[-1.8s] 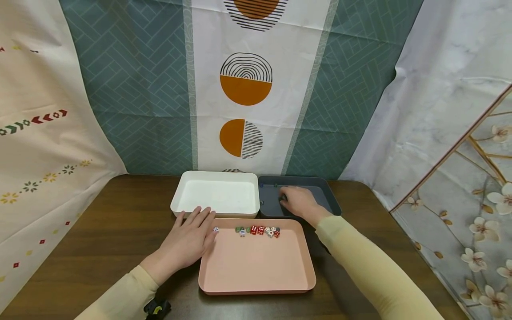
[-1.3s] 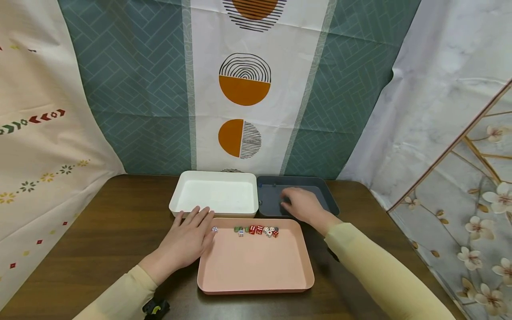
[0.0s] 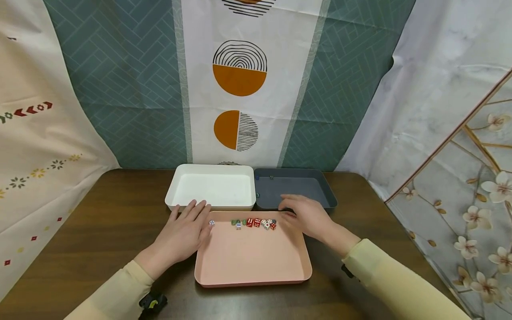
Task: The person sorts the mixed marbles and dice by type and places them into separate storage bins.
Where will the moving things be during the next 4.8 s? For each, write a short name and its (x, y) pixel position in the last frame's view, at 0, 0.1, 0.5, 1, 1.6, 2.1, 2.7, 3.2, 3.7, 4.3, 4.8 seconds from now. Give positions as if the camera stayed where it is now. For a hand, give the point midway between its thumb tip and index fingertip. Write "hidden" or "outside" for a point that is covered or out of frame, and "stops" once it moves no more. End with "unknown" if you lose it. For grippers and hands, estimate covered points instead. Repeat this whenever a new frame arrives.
dark glass marble: (274, 221) (274, 221) (274, 221) (274, 221) (275, 222) (276, 222) (276, 222) (278, 222) (280, 223) (284, 221) (285, 218)
right hand: (278, 215) (278, 217) (277, 222) (274, 223) (274, 224) (275, 225) (276, 225) (277, 226) (278, 227) (282, 223) (284, 220)

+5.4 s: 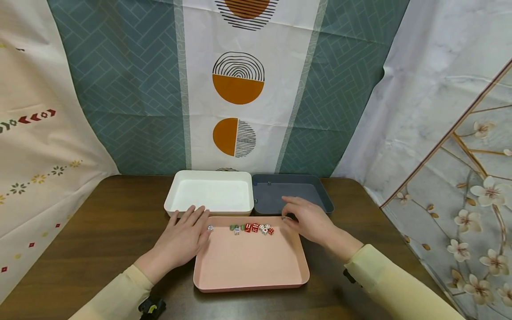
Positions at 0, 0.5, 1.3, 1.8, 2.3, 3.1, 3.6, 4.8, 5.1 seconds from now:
dark glass marble: (282, 218) (281, 211) (278, 202) (277, 197) stops
right hand: (282, 220) (280, 214) (277, 205) (274, 200) stops

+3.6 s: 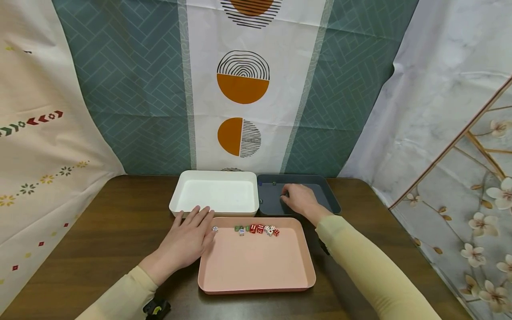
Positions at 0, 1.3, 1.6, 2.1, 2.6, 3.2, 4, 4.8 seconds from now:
right hand: (280, 197) (278, 198) (278, 198) (279, 198) (280, 197) (280, 196) (281, 199) (282, 209)

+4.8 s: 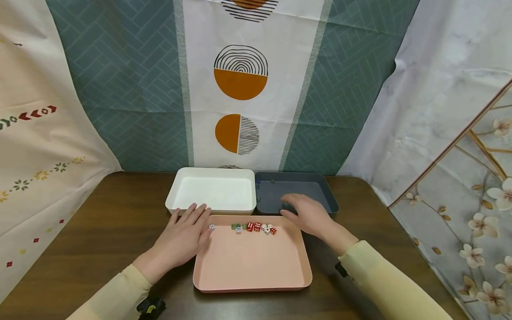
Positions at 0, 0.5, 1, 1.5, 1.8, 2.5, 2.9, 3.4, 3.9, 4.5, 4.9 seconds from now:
left hand: (208, 220) (208, 220) (207, 220) (208, 221) (208, 220) (208, 220) (211, 221) (223, 228) (231, 230) stops
right hand: (279, 207) (278, 213) (278, 222) (281, 226) (282, 227) stops

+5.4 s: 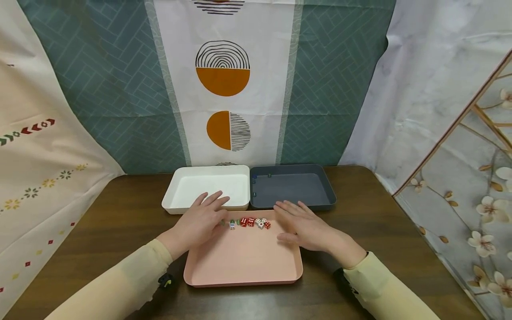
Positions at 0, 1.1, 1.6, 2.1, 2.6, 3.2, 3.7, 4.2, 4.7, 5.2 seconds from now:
green glass marble: (225, 221) (249, 192) (257, 188) (257, 186) hidden hidden hidden (253, 190) hidden hidden
left hand: (221, 225) (246, 196) (254, 189) (255, 187) (255, 185) (255, 185) (255, 184) (249, 183) (240, 191) (235, 207)

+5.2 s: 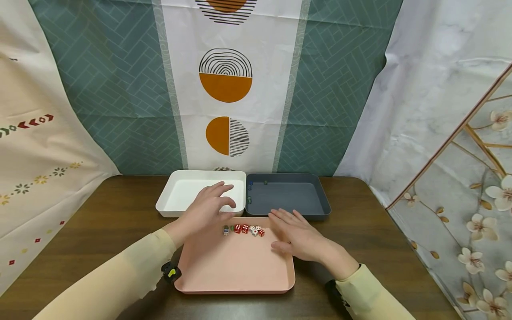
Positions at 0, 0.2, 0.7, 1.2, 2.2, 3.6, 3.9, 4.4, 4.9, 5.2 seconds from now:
green glass marble: (226, 228) (226, 228) (226, 228) (226, 227) (226, 224) (254, 200) (257, 198) (259, 200) stops
left hand: (230, 213) (227, 218) (222, 225) (221, 230) (221, 228) (251, 202) (253, 201) (257, 203) (257, 206) (257, 207)

